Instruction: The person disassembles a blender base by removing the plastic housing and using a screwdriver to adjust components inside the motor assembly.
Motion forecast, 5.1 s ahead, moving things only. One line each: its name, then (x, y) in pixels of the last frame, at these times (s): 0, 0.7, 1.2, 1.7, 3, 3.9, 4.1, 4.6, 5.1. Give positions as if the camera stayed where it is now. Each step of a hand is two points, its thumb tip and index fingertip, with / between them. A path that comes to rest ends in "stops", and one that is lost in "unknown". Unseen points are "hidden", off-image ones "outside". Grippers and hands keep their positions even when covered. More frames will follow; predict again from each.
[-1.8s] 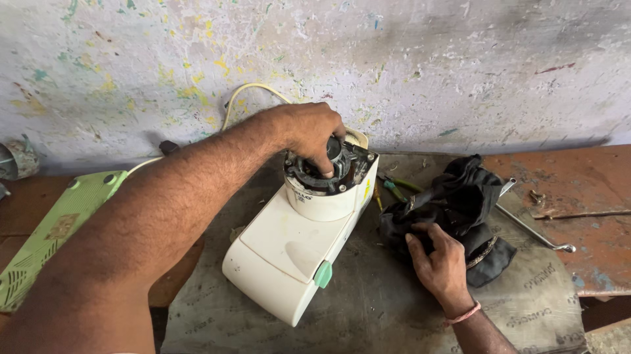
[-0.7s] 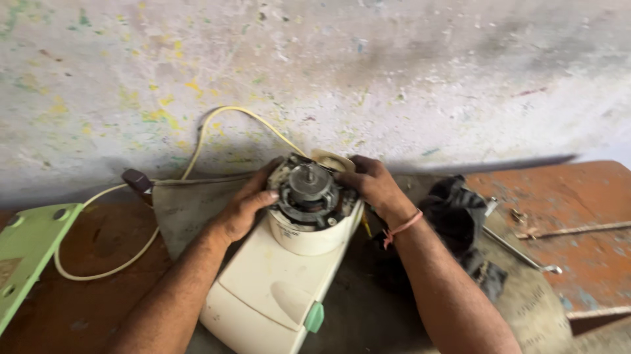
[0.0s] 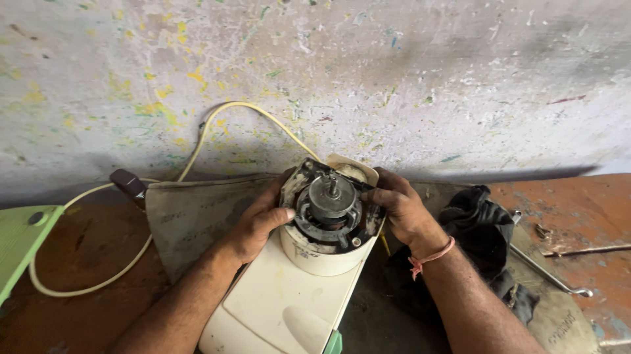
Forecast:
left hand: (291, 214)/(302, 170) (280, 220)/(289, 173) (272, 213)/(288, 178) (278, 219)/(289, 181) (279, 222)/(284, 182) (246, 182)/(242, 176) (250, 182)/(242, 180) (251, 185)/(239, 182) (254, 193)/(241, 192)
right hand: (370, 196)/(358, 175) (357, 194)/(345, 175) (358, 191)/(347, 173) (359, 197)/(346, 175) (361, 200)/(348, 177) (373, 171)/(352, 178) (368, 173)/(351, 178) stops

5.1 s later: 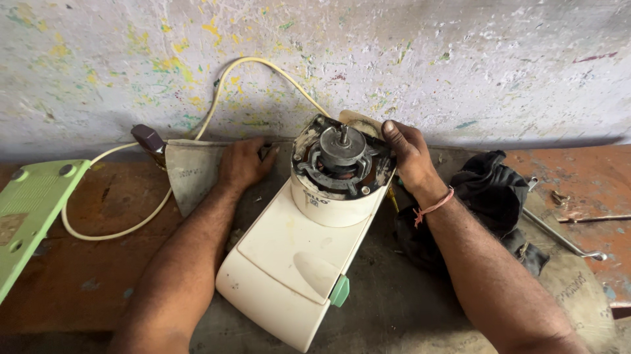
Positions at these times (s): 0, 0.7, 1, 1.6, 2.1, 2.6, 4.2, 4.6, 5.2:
left hand: (276, 151)/(264, 149) (275, 155)/(264, 151) (278, 154)/(264, 152) (280, 160)/(273, 150) (263, 168)/(255, 160) (243, 156)/(238, 151) unknown
right hand: (388, 124)/(371, 137) (391, 127)/(373, 135) (388, 129)/(372, 140) (395, 131)/(381, 137) (387, 137)/(372, 143) (396, 140)/(373, 141) (400, 136)/(378, 136) (401, 136)/(380, 139) (396, 139)/(376, 138)

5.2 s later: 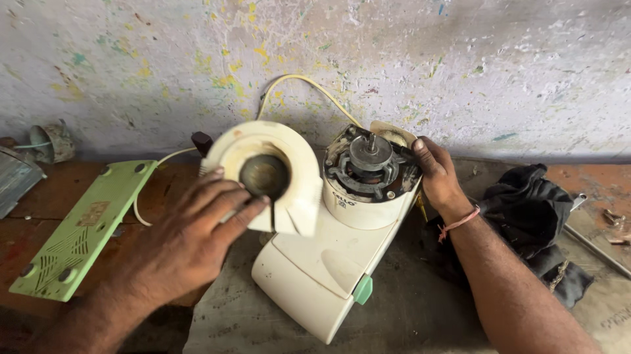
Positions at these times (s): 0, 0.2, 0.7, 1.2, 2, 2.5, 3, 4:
cream plastic housing cover: (264, 177) (288, 214) (295, 250) (276, 257) (263, 215) (274, 222) (270, 225) (277, 218)
black rubber ring: (264, 176) (287, 213) (292, 245) (280, 233) (260, 216) (275, 222) (282, 226) (379, 256)
left hand: (226, 228)/(259, 198) (244, 267)/(279, 234) (270, 290)/(284, 241) (288, 255)/(267, 198) (253, 207)/(206, 162) (263, 217)/(238, 185) (262, 224)/(237, 186) (242, 217)/(231, 189)
right hand: (418, 143)/(401, 143) (417, 143)/(400, 145) (416, 143)/(399, 148) (418, 142)/(418, 133) (312, 244)/(313, 192) (287, 240)/(291, 205) (289, 242)/(279, 195) (393, 243)/(395, 231)

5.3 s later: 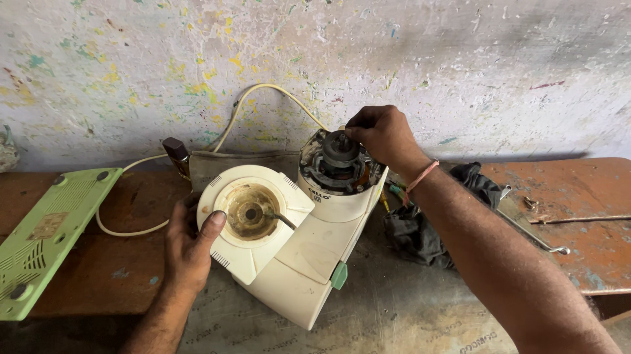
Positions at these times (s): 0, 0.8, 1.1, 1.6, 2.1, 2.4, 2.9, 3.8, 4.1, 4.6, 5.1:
cream plastic housing cover: (252, 218) (272, 235) (273, 233) (275, 241) (262, 232) (269, 231) (263, 222) (249, 216) (251, 217) (250, 216) (256, 217)
black cloth rag: (439, 224) (462, 207) (475, 187) (515, 210) stops
yellow-handled scissors: hidden hidden (464, 251) (464, 251) (479, 251) (444, 263) (398, 260) (401, 275) (402, 277) (401, 282) (414, 256)
left hand: (218, 217)/(207, 195) (241, 230)/(229, 197) (240, 225)/(230, 196) (251, 234)/(231, 200) (260, 244)/(214, 202) (269, 249)/(220, 203) (226, 254)/(224, 241) (196, 248)/(228, 229) (198, 248)/(227, 227) (195, 250)/(226, 228) (204, 253)/(233, 231)
right hand: (350, 131)/(350, 129) (429, 243)/(427, 212) (467, 172)/(487, 147) (395, 230)/(408, 209) (437, 251)/(433, 237) (406, 265)/(379, 241) (328, 259)/(319, 231) (322, 268)/(311, 244) (322, 273)/(311, 243) (318, 279)/(309, 253) (329, 259)/(320, 243)

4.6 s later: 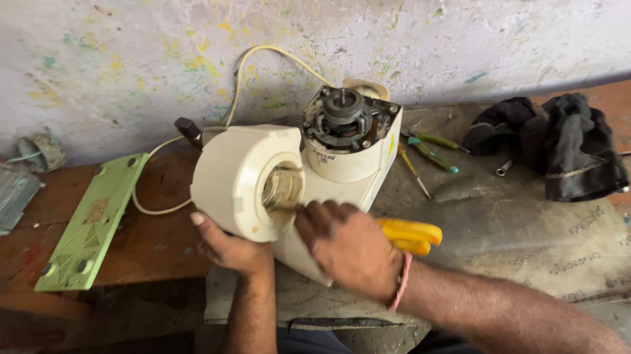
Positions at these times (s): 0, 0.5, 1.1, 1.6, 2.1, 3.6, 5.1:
cream plastic housing cover: (247, 182) (252, 183) (251, 183) (276, 202) (265, 185) (261, 175) (266, 173)
yellow-handled scissors: (383, 230) (396, 202) (386, 224) (386, 201) (366, 190) (328, 110) (349, 107)
left hand: (196, 219)/(228, 196) (204, 221)/(235, 198) (207, 220)/(234, 199) (200, 174)/(215, 169) (247, 165)/(241, 143) (256, 115)/(266, 139) (271, 117)/(262, 153)
right hand: (320, 236)/(308, 212) (330, 216)/(320, 201) (318, 222)/(311, 214) (330, 203)/(315, 182) (321, 192)/(311, 171) (308, 152)/(293, 147) (314, 153)/(314, 145)

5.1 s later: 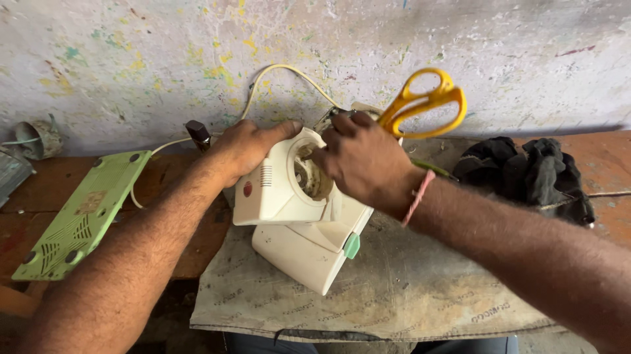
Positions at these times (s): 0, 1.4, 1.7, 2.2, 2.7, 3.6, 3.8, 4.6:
cream plastic housing cover: (284, 178) (288, 182) (291, 182) (288, 184) (289, 186) (300, 192) (298, 192) (291, 200)
yellow-handled scissors: (389, 120) (410, 151) (413, 183) (411, 193) (414, 175) (402, 193) (436, 204) (411, 221)
left hand: (297, 127)/(280, 159) (302, 133)/(276, 166) (307, 132)/(273, 157) (302, 138)/(264, 139) (304, 146)/(270, 144) (322, 163)/(285, 156) (313, 159)/(280, 158) (287, 161)/(262, 166)
right hand: (335, 163)/(334, 156) (349, 179)/(332, 176) (351, 197)/(346, 188) (348, 202)/(338, 185) (347, 194)/(338, 180) (349, 224)/(353, 225) (371, 222)/(366, 214) (346, 221)/(340, 208)

